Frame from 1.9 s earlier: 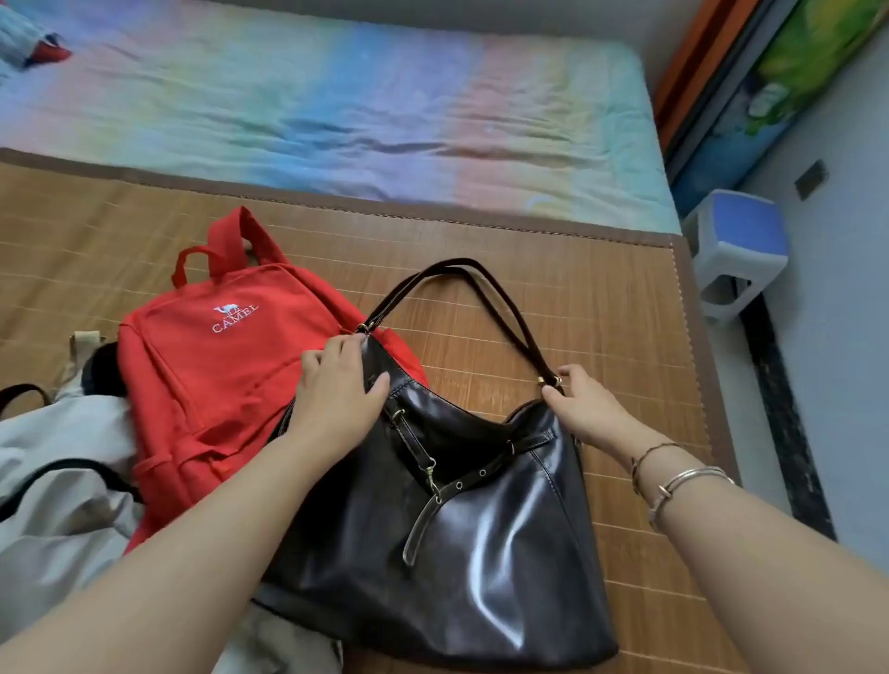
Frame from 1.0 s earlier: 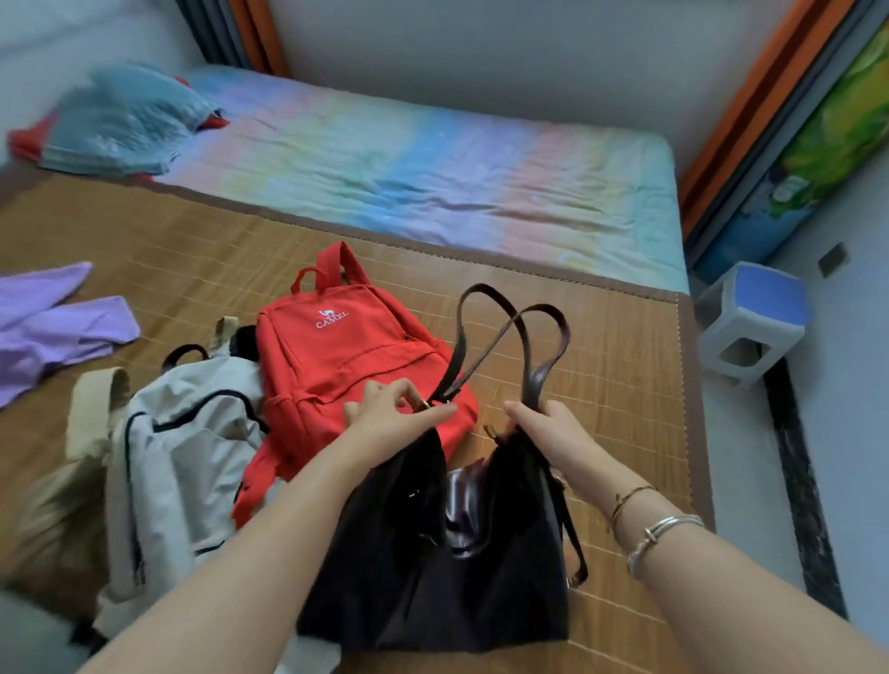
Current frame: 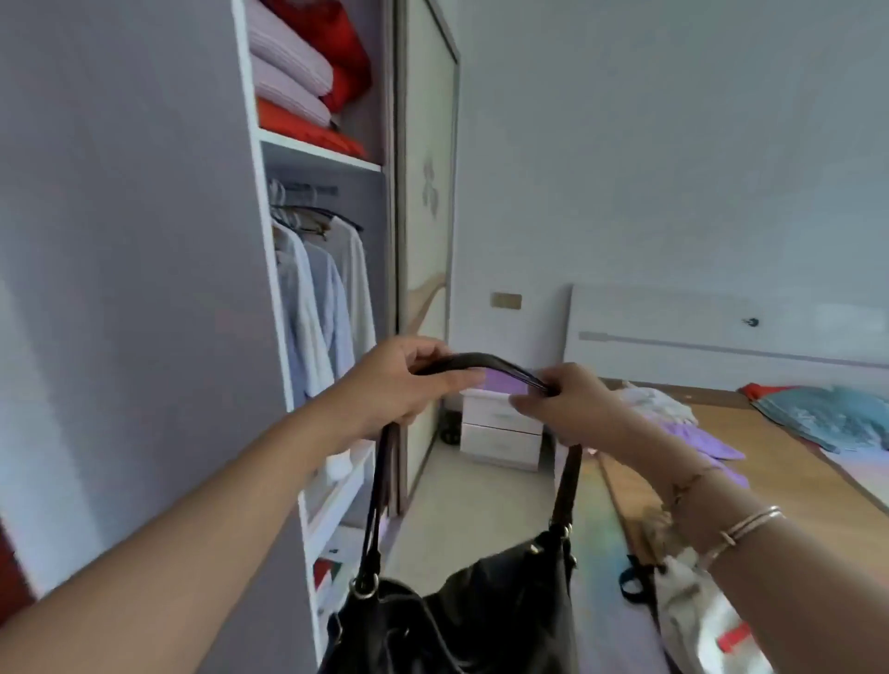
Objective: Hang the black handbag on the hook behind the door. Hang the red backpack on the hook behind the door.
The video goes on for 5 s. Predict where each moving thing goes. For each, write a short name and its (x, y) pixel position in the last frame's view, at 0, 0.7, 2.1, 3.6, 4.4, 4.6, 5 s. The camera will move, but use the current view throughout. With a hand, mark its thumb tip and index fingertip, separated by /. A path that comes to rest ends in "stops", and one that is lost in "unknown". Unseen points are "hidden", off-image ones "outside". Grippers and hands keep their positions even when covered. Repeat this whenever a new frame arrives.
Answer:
black leather handbag: (465, 625) outside hidden hidden hidden hidden hidden
right hand: (494, 395)/(523, 405) outside unknown

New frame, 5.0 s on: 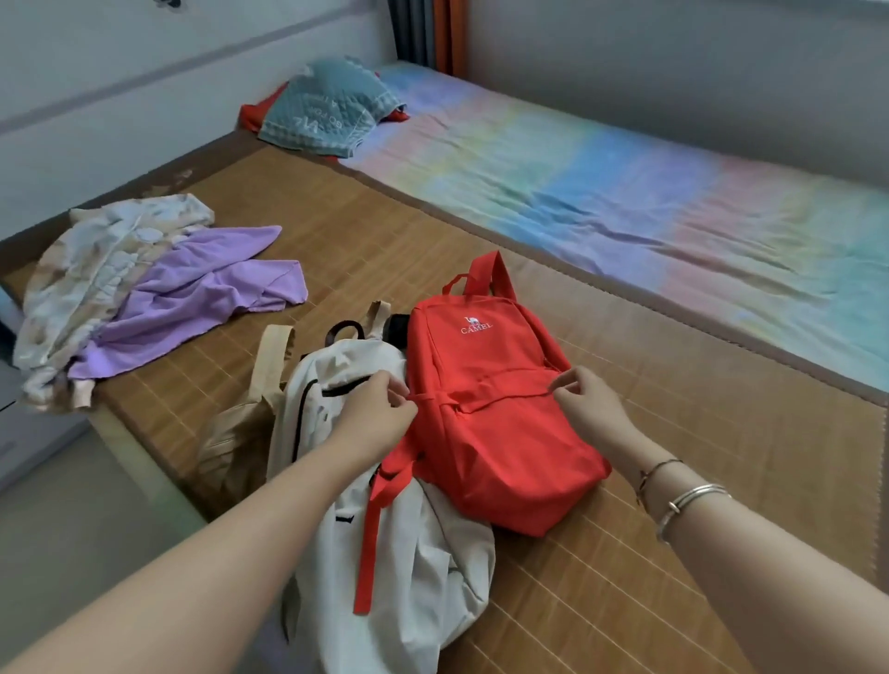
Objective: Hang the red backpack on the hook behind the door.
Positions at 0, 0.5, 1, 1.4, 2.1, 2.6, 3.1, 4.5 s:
red Camel backpack: (497, 406) (502, 406) (505, 439) (467, 539) hidden hidden hidden hidden
left hand: (412, 399)/(409, 392) (452, 378)/(414, 376) (469, 364)/(472, 369) (329, 431)/(354, 408) unknown
right hand: (563, 387)/(551, 384) (555, 384)/(572, 371) (554, 400)/(557, 418) (586, 443)/(583, 453) unknown

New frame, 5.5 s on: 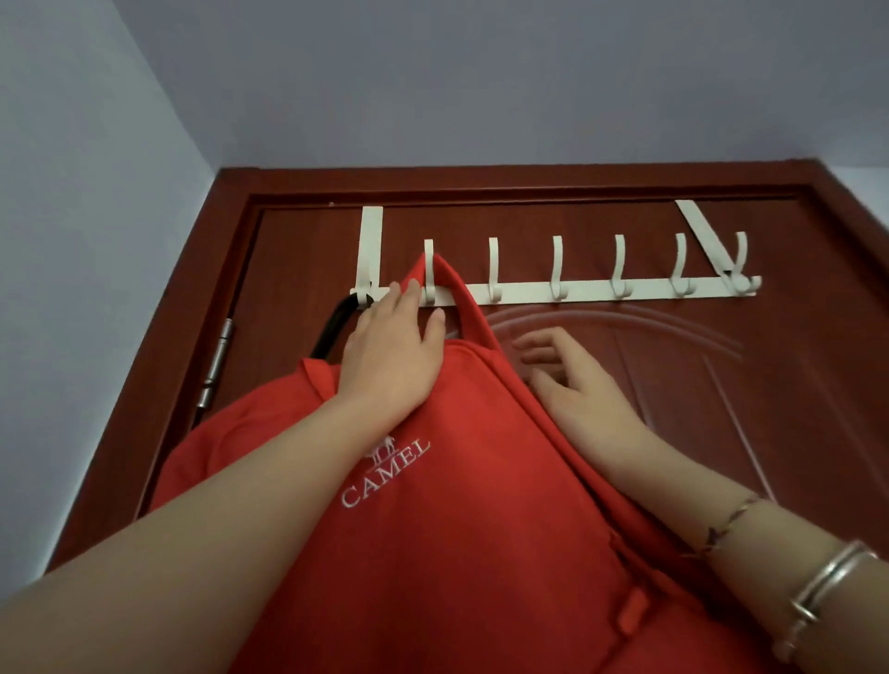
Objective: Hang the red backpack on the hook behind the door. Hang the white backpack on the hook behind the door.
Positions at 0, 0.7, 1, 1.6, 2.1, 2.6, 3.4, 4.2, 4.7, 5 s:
red Camel backpack: (444, 556) (260, 405) stops
left hand: (437, 307)/(412, 275) outside unknown

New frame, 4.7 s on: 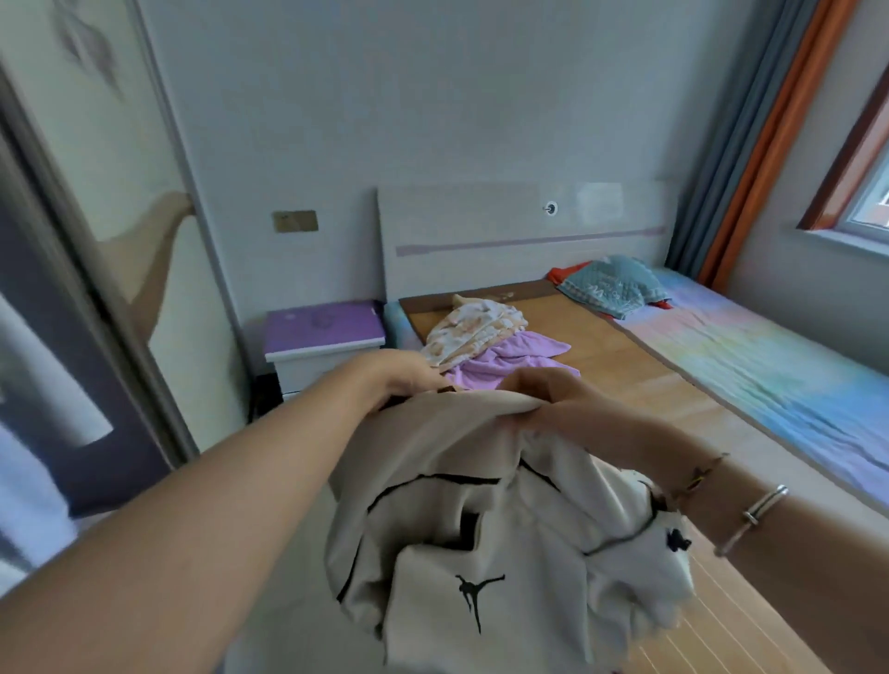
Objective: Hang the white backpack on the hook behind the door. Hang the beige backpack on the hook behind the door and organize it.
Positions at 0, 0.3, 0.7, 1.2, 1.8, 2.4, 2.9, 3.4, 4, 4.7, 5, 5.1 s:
white backpack with black zippers: (493, 556) outside hidden hidden hidden hidden hidden hidden hidden hidden hidden hidden
left hand: (462, 392)/(438, 399) (294, 382)/(284, 366) unknown
right hand: (505, 430)/(493, 412) (401, 513)/(439, 482) unknown

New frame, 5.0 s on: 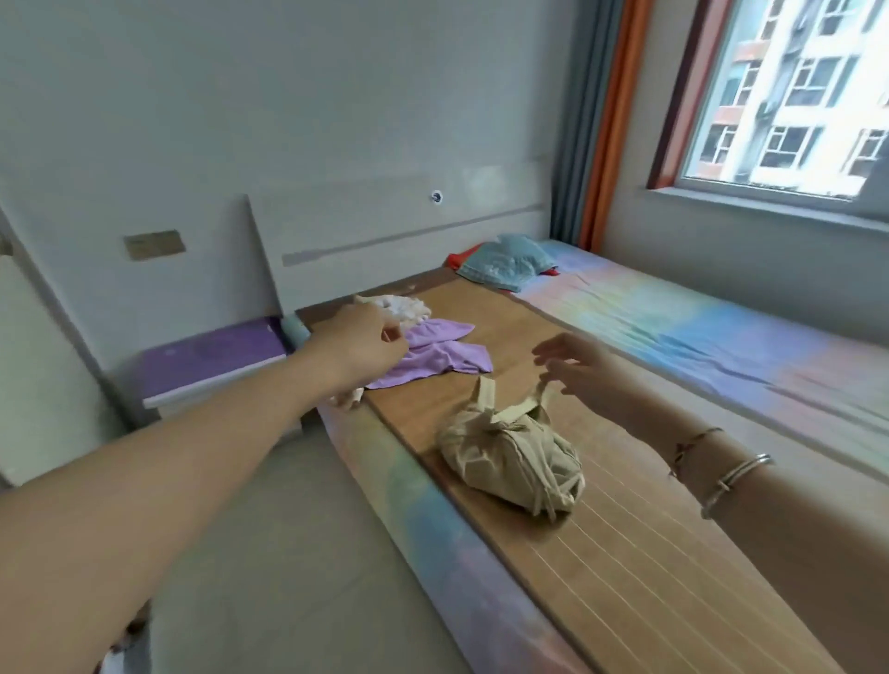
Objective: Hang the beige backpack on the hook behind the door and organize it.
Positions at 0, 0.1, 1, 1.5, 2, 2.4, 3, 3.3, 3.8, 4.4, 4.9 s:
beige backpack: (511, 456) (511, 456) (504, 449) (508, 442) (492, 403) (361, 418) hidden hidden hidden hidden hidden
left hand: (404, 338)/(400, 355) (431, 330)/(426, 346) (454, 375)/(458, 381) (468, 392)/(468, 389) (476, 377)/(467, 370) (397, 287)/(383, 294) unknown
right hand: (553, 362)/(538, 356) (568, 361)/(554, 358) (510, 397)/(495, 393) (493, 410)/(505, 410) (468, 352)/(468, 361) (436, 304)/(430, 285) unknown

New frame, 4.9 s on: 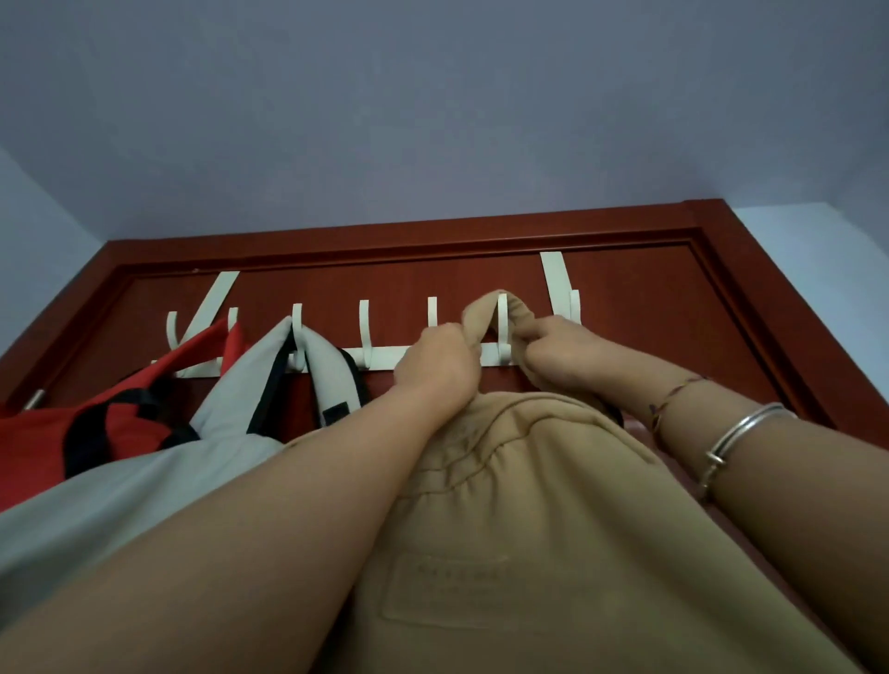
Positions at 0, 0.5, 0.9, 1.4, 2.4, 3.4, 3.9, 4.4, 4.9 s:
red Camel backpack: (49, 452) (49, 452) (49, 452) (49, 452) (49, 452) (49, 452) (49, 452) outside outside
white backpack with black zippers: (125, 507) (125, 507) (125, 507) (125, 507) (125, 507) outside outside outside outside
beige backpack: (521, 556) outside outside outside outside outside stops
left hand: (474, 340)/(462, 346) (475, 434)/(425, 423) outside/(396, 632) outside outside (80, 584)/(128, 543) (113, 521)/(120, 502) outside outside
right hand: (528, 350)/(501, 337) (498, 416)/(519, 450) (585, 599)/(634, 591) outside/(598, 615) (556, 562)/(572, 541) (345, 555)/(362, 580) (396, 614)/(411, 617) (178, 535)/(204, 459) outside

